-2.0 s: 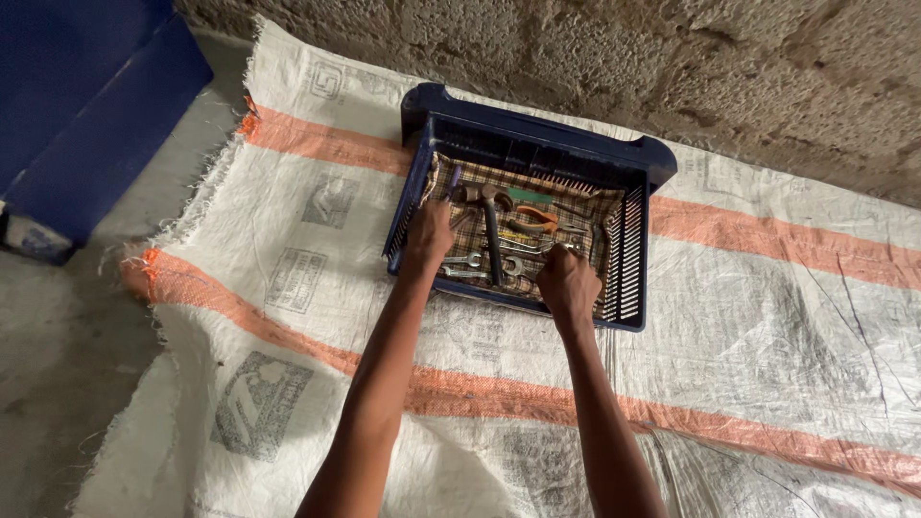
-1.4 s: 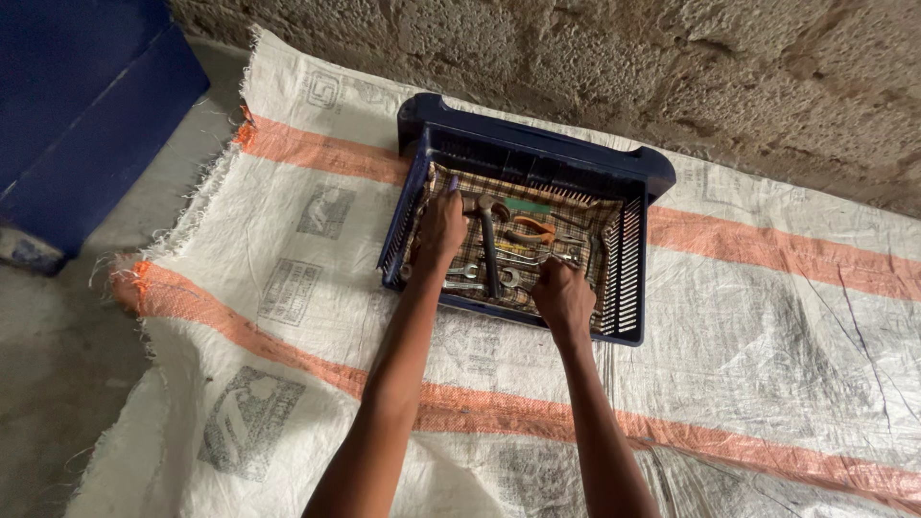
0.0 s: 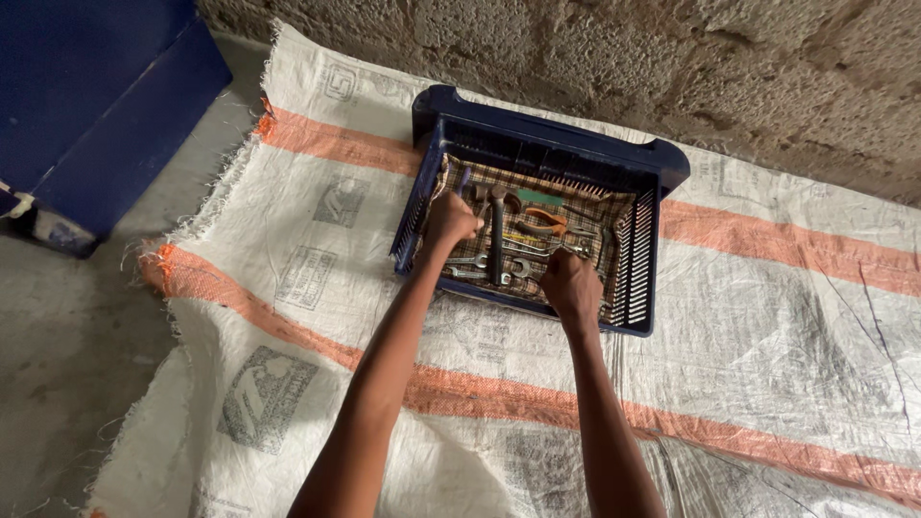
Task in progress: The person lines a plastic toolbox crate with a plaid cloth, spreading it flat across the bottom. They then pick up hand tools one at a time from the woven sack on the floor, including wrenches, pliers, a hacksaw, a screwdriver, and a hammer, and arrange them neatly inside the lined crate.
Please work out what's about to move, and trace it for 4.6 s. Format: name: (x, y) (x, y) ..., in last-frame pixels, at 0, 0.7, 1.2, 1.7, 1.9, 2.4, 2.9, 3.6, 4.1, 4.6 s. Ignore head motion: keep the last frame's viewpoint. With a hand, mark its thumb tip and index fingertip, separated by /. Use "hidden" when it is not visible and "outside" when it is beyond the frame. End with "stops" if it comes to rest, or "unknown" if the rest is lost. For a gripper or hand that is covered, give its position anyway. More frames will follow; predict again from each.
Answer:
left hand: (480, 221)/(472, 224) (453, 223)/(449, 224) (486, 208)/(478, 215) (515, 233)/(514, 243) (520, 232)/(520, 239) (520, 240)/(530, 235) (518, 247)/(522, 226) (512, 238)/(516, 234) (509, 247)/(515, 247) (507, 238)/(511, 241)
right hand: (562, 269)/(553, 274) (563, 267)/(553, 274) (583, 259)/(569, 255) (611, 258)/(604, 251) (603, 259)/(599, 251) (580, 247)/(573, 225) (576, 246)/(570, 225) (603, 242)/(582, 237) (557, 250)/(556, 239) (603, 241)/(585, 230)

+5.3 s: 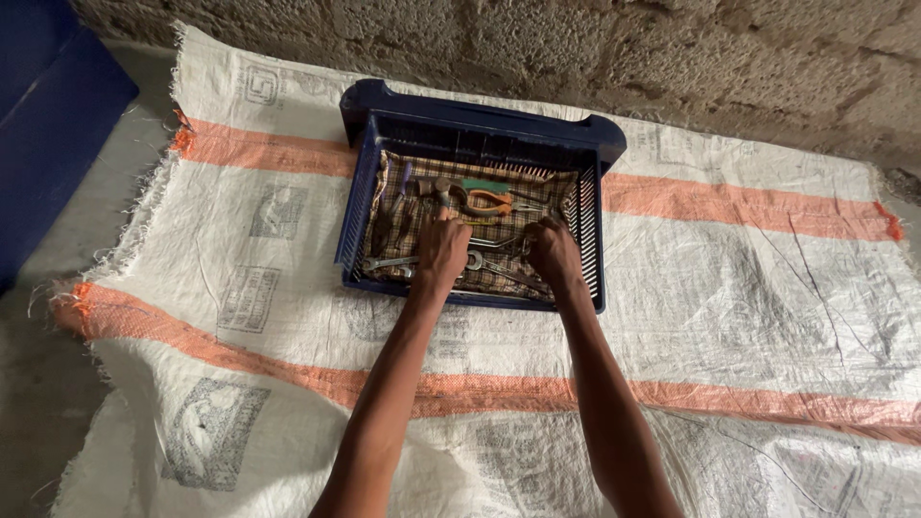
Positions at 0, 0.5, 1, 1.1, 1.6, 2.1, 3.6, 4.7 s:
right hand: (531, 233)/(522, 231) (529, 238)/(503, 237) (525, 239)/(510, 233) (529, 237)/(512, 227) (517, 231)/(504, 241) (527, 237)/(517, 236) (534, 278)/(557, 286) (537, 269)/(550, 275)

